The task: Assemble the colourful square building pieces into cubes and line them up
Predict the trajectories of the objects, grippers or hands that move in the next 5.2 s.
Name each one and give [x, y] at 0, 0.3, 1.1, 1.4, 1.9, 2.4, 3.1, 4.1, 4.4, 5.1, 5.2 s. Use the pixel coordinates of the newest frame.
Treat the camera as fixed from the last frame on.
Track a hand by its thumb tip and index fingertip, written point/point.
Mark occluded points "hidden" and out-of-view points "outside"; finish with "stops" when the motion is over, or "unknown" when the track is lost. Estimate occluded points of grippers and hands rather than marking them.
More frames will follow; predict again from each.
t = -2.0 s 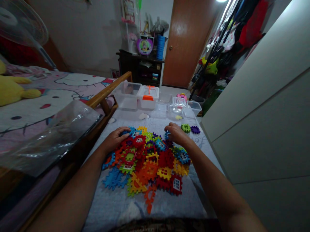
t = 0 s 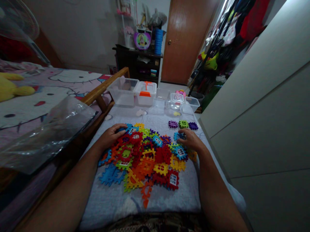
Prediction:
light blue square piece with white window: [180, 152] [180, 152] [180, 150] [177, 148] [181, 132] [177, 131] [178, 129] [182, 134] [181, 135] stops
right hand: [180, 139]/[178, 134] [181, 149]/[180, 144] [178, 159]/[173, 145] [178, 154]/[173, 144] [177, 134]/[177, 128] [174, 132]/[173, 127] [174, 129]/[174, 125] [183, 139]/[178, 131] [180, 140]/[177, 131] stops

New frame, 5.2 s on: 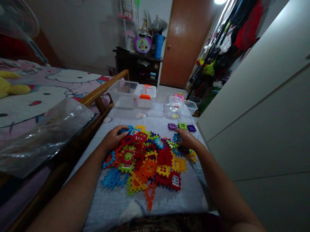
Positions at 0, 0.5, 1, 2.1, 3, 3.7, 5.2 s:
light blue square piece with white window: [178, 137] [165, 125] [163, 126] stops
purple square piece with white window: [183, 151] [183, 151] [183, 151] [183, 151] [182, 150] [187, 144] [173, 125]
right hand: [178, 143]/[174, 132] [166, 130]/[163, 119] [165, 131]/[161, 120] [164, 131]/[160, 121] [180, 146]/[175, 140] [185, 141]/[183, 137] [175, 129]/[172, 121]

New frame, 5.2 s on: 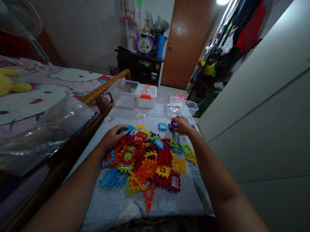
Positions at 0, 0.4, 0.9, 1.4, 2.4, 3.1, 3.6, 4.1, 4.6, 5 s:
red square piece: [164, 158] [164, 158] [164, 158] [164, 158] [164, 158] [163, 158] [181, 140] [176, 144] stops
lime green square frame piece: [187, 150] [187, 150] [187, 150] [179, 142] [178, 141] [178, 142] hidden hidden hidden hidden
right hand: [175, 129]/[172, 121] [173, 131]/[169, 122] [175, 140]/[170, 131] [179, 146]/[174, 139] [180, 141]/[177, 139] [160, 168]/[161, 152] [175, 145]/[178, 136] [175, 150]/[174, 141] stops

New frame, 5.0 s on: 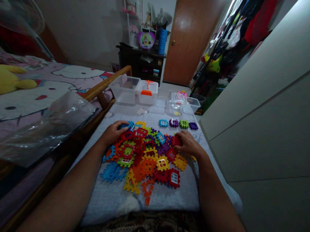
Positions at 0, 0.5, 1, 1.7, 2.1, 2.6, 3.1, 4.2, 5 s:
red square piece: [176, 140] [176, 141] [176, 135] [153, 122] stops
light blue square piece with white window: [161, 138] [161, 138] [161, 138] [161, 138] [161, 138] [161, 138] [161, 138] [165, 139] [178, 142]
left hand: [130, 127]/[129, 125] [130, 127]/[129, 125] [130, 127]/[129, 125] [129, 127]/[129, 125] [130, 127]/[129, 125] [130, 127]/[129, 125] [124, 123]/[127, 123] [142, 134]/[142, 129] [125, 126]/[124, 123]
right hand: [175, 147]/[175, 138] [175, 147]/[174, 138] [174, 140]/[173, 132] [152, 127]/[153, 119] [153, 127]/[153, 121] [153, 127]/[153, 119] [163, 124]/[161, 119] [164, 141]/[161, 134] [183, 138]/[180, 139]

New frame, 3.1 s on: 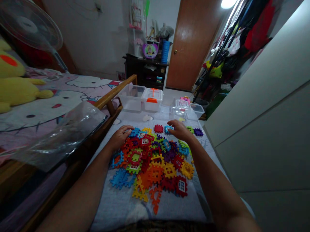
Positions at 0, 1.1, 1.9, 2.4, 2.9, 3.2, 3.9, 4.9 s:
light blue square piece with white window: [167, 146] [171, 145] [184, 149] [188, 154] [188, 154] [188, 154] [182, 144] [187, 147]
left hand: [132, 130]/[134, 130] [148, 140]/[148, 136] [133, 133]/[132, 130] [124, 131]/[125, 132] [125, 133]/[125, 133] stops
right hand: [169, 131]/[166, 126] [170, 148]/[167, 140] [189, 145]/[186, 146] [183, 147]/[183, 141] [186, 145]/[183, 144] [183, 145]/[179, 145] [181, 150]/[177, 141] [187, 152]/[184, 140]

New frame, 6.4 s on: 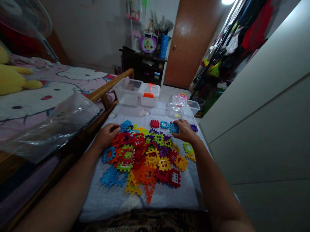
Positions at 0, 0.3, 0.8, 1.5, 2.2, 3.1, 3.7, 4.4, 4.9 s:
light blue square piece with white window: [173, 128] [164, 123] stops
light blue square piece: [126, 126] [126, 126] [126, 126] [126, 126] [126, 126] [126, 125] [132, 125] [139, 124] [141, 126]
left hand: [121, 128]/[120, 128] [121, 129]/[121, 128] [121, 129]/[121, 128] [120, 129]/[120, 127] [125, 130]/[124, 123] [122, 124]/[124, 121] [132, 128]/[132, 120] [140, 126]/[141, 123] [138, 131]/[144, 123]
right hand: [173, 135]/[172, 125] [165, 128]/[163, 119] [164, 129]/[163, 122] [172, 134]/[171, 124] [180, 140]/[178, 138] stops

